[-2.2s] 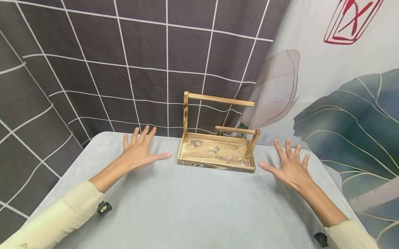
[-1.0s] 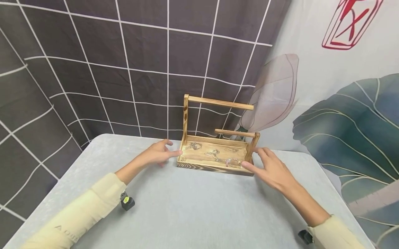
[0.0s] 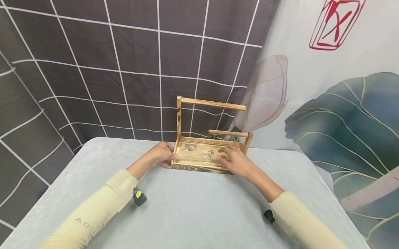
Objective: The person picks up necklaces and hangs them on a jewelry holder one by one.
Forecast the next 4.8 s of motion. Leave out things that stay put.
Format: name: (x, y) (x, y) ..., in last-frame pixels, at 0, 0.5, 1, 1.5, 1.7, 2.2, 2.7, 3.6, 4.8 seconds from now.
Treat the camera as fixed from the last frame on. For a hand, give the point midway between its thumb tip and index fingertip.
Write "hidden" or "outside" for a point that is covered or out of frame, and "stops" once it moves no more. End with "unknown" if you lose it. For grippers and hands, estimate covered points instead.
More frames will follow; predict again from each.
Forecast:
silver chain necklace: (209, 156) (209, 156) (209, 156) (209, 156) (210, 156) (212, 154) (212, 155) (215, 153) (236, 120)
right hand: (221, 154) (214, 151) (211, 153) (214, 153) (215, 150) (215, 148) (217, 151) (221, 141) (236, 103)

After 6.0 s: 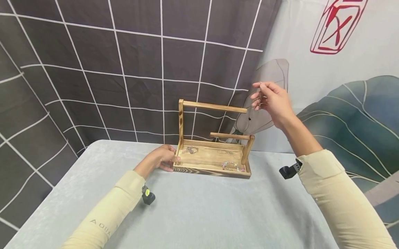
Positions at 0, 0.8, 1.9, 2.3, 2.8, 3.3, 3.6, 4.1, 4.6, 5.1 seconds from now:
silver chain necklace: (254, 105) (238, 118) (217, 124) (210, 125) (203, 125) (195, 124) (191, 124) stops
right hand: (259, 85) (240, 97) (218, 105) (210, 107) (201, 110) (193, 111) (187, 112) (186, 118) (188, 127) (190, 139)

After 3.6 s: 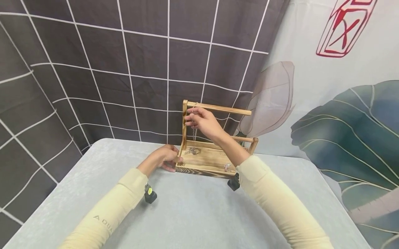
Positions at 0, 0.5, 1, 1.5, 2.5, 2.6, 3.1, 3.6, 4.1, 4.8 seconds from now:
right hand: (191, 113) (190, 119) (192, 128) (193, 139) (200, 155) (200, 156) (207, 161) (203, 154) (205, 150) (207, 150)

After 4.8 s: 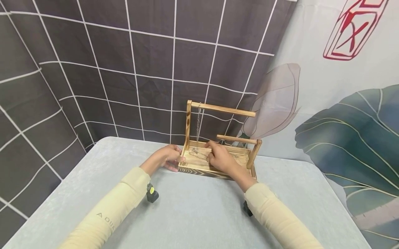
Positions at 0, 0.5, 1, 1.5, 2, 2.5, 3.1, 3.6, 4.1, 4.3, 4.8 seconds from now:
gold chain necklace: (199, 153) (201, 155) (203, 157) (211, 156) (222, 151) (235, 142) (248, 129) (258, 113) (263, 105) (264, 102) (257, 109)
right hand: (210, 150) (213, 154) (214, 152) (221, 139) (231, 131) (240, 119) (252, 101) (264, 83) (273, 71) (275, 68) (263, 78)

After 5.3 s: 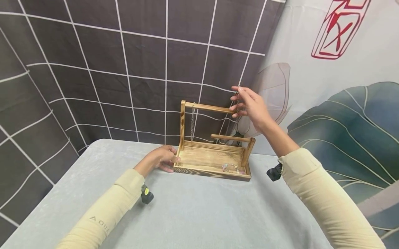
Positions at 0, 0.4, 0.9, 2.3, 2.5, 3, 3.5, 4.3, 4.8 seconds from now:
gold chain necklace: (234, 116) (225, 121) (216, 127) (202, 129) stops
right hand: (238, 87) (228, 93) (217, 99) (204, 110) (204, 111) (206, 117) (208, 122) (208, 135) (218, 141)

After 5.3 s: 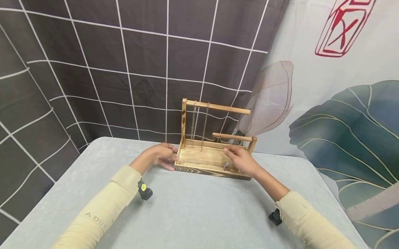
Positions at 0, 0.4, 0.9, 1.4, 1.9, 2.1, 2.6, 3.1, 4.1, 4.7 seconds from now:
pale beaded jewelry strand: (228, 166) (228, 166) (228, 166) (226, 165) (223, 162) (222, 162) (225, 158) (225, 156) (233, 142) (242, 129)
right hand: (227, 149) (229, 157) (230, 165) (227, 164) (223, 158) (225, 156) (225, 149) (224, 148) (233, 131) (242, 117)

